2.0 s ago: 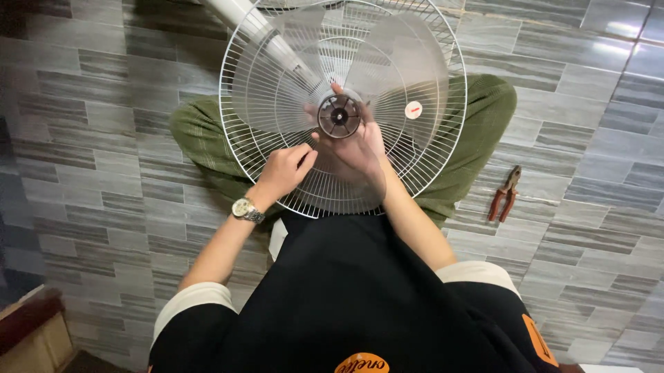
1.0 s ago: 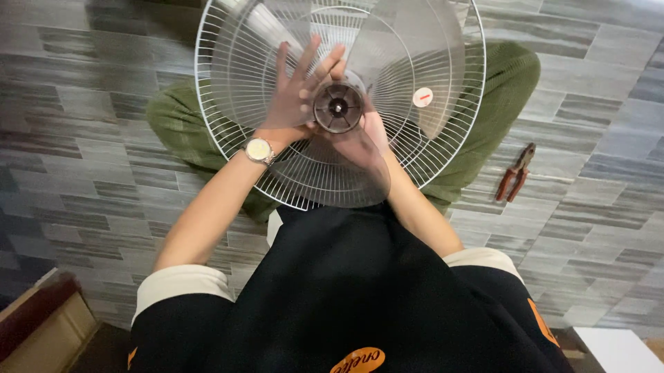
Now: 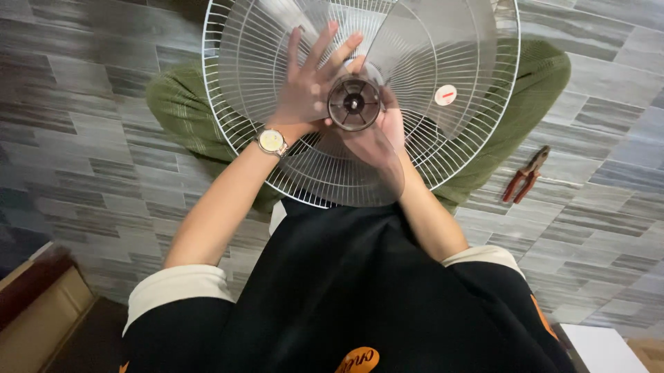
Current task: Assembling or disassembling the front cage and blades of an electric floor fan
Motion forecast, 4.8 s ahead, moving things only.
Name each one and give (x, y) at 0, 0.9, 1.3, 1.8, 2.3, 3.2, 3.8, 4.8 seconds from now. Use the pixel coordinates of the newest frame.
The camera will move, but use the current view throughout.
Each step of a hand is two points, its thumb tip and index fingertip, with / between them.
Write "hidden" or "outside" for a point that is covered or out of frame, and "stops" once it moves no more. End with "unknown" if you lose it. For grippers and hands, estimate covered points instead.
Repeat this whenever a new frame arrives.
translucent three-blade fan propeller: (354, 104) (350, 116) (352, 105) (359, 87) (357, 88) (359, 86) (358, 88) (354, 98)
left hand: (357, 76)/(370, 54) (362, 83)/(370, 59) (356, 82)/(368, 52) (352, 103)/(363, 43) (350, 105)/(356, 38) (355, 115)/(346, 31) (370, 108)/(342, 26) (361, 88)/(344, 30)
right hand: (386, 85)/(358, 68) (380, 99)/(348, 85) (384, 88)/(349, 80) (379, 96)/(371, 79) (375, 100)/(380, 102) (341, 84)/(351, 27) (342, 70)/(340, 23) (342, 81)/(347, 31)

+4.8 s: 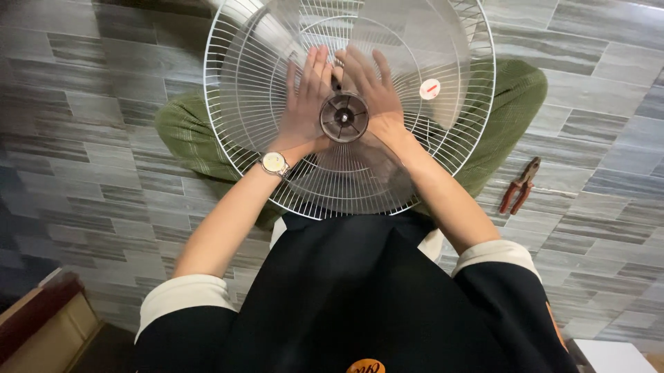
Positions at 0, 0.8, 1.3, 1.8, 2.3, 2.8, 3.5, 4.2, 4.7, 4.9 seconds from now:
translucent three-blade fan propeller: (343, 118) (350, 107) (350, 105) (347, 109) (347, 111) (345, 112) (343, 120) (341, 126) stops
left hand: (351, 109)/(331, 60) (347, 119)/(334, 63) (346, 126)/(335, 61) (345, 124)/(337, 65) (348, 131)/(340, 65) (342, 108)/(341, 65) (351, 101)/(342, 61) (350, 93)/(348, 67) (345, 86)/(348, 68) (348, 91)/(348, 68)
right hand: (332, 104)/(333, 61) (402, 110)/(375, 105) (402, 100)/(363, 79) (387, 101)/(353, 81) (393, 100)/(355, 73) (374, 96)/(341, 91) (357, 110)/(341, 90) (350, 135)/(341, 93) stops

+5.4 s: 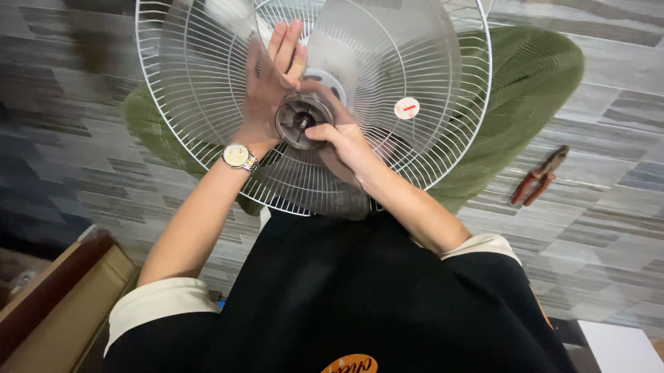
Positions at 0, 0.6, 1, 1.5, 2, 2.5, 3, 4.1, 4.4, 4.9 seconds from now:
translucent three-blade fan propeller: (304, 121) (304, 108) (307, 103) (308, 111) (306, 111) (306, 120) (303, 128) (301, 131) (307, 126) (318, 102)
left hand: (316, 74)/(311, 49) (312, 73)/(301, 33) (306, 74)/(296, 39) (306, 82)/(298, 45) (323, 85)/(314, 42) (327, 84)/(325, 49) (319, 62)/(307, 55) (313, 63)/(319, 53) (326, 78)/(323, 56) (329, 75)/(325, 28)
right hand: (310, 135)/(302, 85) (329, 92)/(296, 80) (333, 82)/(302, 70) (325, 91)/(303, 77) (323, 89)/(299, 77) (323, 99)/(302, 82) (319, 109)/(300, 92) (318, 115)/(301, 94) (326, 109)/(305, 90) (338, 82)/(308, 71)

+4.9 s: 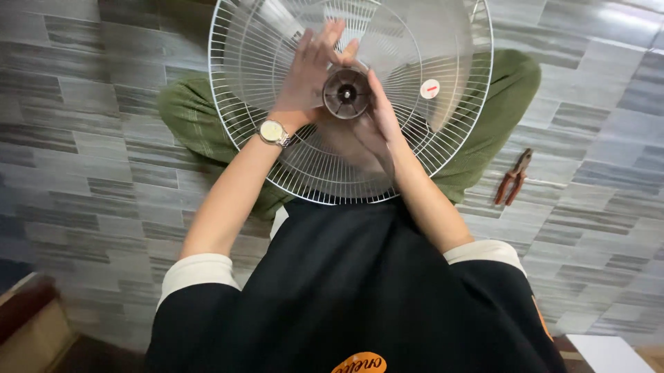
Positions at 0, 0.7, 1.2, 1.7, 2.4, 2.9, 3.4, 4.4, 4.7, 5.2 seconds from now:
left hand: (354, 76)/(358, 36) (346, 75)/(357, 46) (340, 79)/(359, 45) (341, 77)/(359, 40) (340, 82)/(360, 38) (340, 75)/(360, 43) (341, 76)/(359, 44) (340, 73)/(357, 42) (342, 74)/(364, 41) (350, 76)/(360, 45)
right hand: (369, 73)/(344, 64) (378, 61)/(352, 58) (375, 63)/(350, 57) (375, 61)/(350, 55) (378, 63)/(354, 56) (377, 62)/(353, 56) (378, 66)/(358, 56) (382, 62)/(360, 55) (381, 64)/(358, 57) (381, 69)/(355, 66)

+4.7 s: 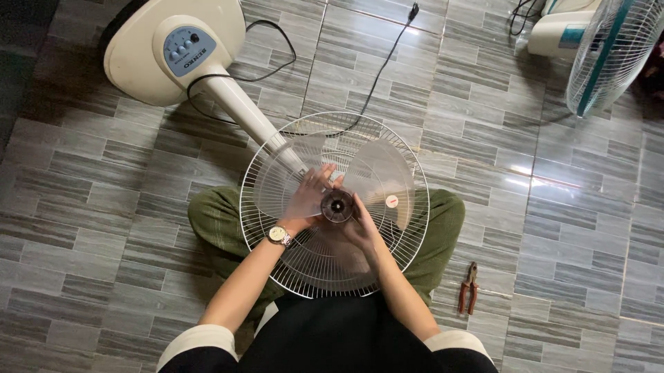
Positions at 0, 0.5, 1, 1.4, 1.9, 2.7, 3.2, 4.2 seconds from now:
translucent three-blade fan propeller: (337, 206) (337, 214) (332, 221) (328, 231) (325, 234) (342, 221) (337, 213) (334, 217)
left hand: (332, 197)/(348, 178) (337, 199)/(345, 180) (339, 207)/(341, 187) (336, 215)/(337, 197) (330, 216)/(335, 201) (321, 240)/(325, 189) (333, 227)/(324, 230) (327, 226)/(319, 243)
right hand: (357, 195)/(341, 190) (358, 197)/(338, 195) (348, 205)/(330, 203) (347, 212)/(330, 205) (345, 215)/(332, 207) (362, 207)/(342, 194) (352, 201)/(331, 189) (357, 203)/(331, 193)

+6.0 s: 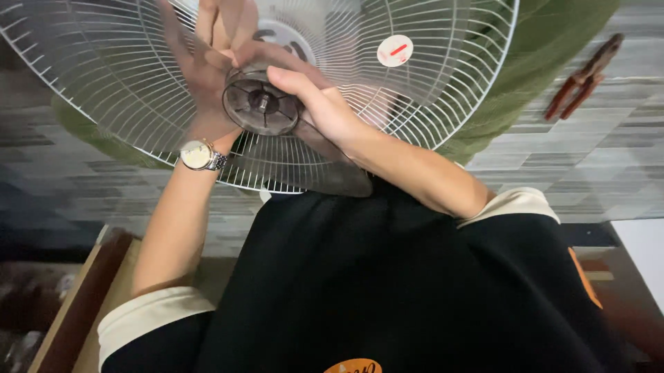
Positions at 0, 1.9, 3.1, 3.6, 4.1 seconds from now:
translucent three-blade fan propeller: (262, 102) (324, 64) outside stops
left hand: (260, 40)/(237, 4) (344, 62)/(329, 3) (78, 70)/(80, 43) outside outside
right hand: (275, 74)/(244, 53) (350, 74)/(330, 49) outside outside outside

